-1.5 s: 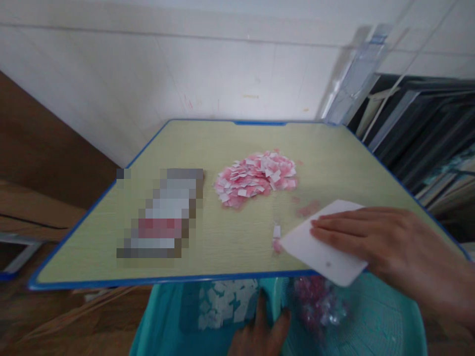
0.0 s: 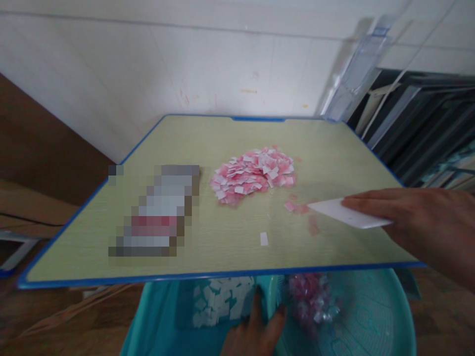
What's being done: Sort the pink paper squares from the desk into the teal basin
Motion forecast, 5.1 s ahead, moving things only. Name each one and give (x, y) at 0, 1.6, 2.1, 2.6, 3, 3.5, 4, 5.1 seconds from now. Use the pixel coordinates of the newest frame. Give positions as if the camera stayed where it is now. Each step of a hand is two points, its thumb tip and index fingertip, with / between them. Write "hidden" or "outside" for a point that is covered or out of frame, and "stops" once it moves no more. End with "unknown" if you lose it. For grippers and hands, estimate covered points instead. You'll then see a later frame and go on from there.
white plastic card: (349, 213) (331, 211) (320, 211) (328, 230) (324, 226) (319, 218) (329, 205) (332, 225)
pale pink paper square: (302, 209) (295, 213) (287, 210) (285, 230) (285, 228) (289, 215) (293, 206) (287, 219)
right hand: (379, 215)/(339, 217) (360, 210)/(325, 212) (342, 213)/(317, 216) (350, 224)/(317, 222) (354, 223)/(318, 221) (352, 212)/(317, 209) (362, 208)/(325, 206) (355, 230)/(324, 232)

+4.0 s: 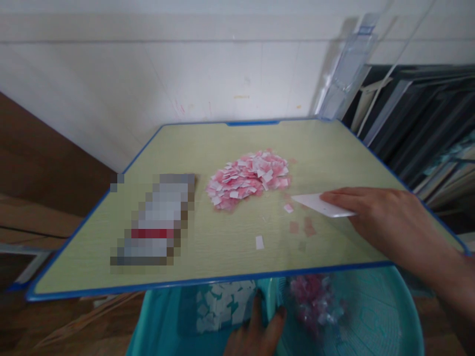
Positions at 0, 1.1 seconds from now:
white plastic card: (324, 205) (326, 225)
pale pink paper square: (289, 208) (282, 221)
right hand: (356, 207)/(321, 206) (348, 229)/(319, 233)

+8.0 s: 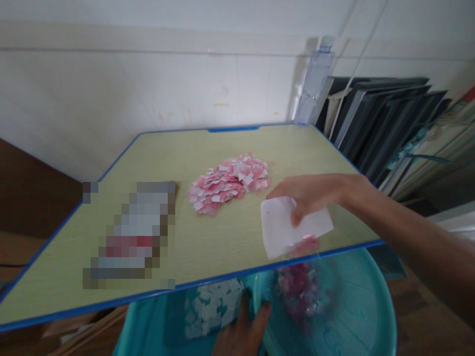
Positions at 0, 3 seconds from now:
white plastic card: (292, 225) (289, 168)
right hand: (295, 224)/(270, 213) (299, 163)/(292, 166)

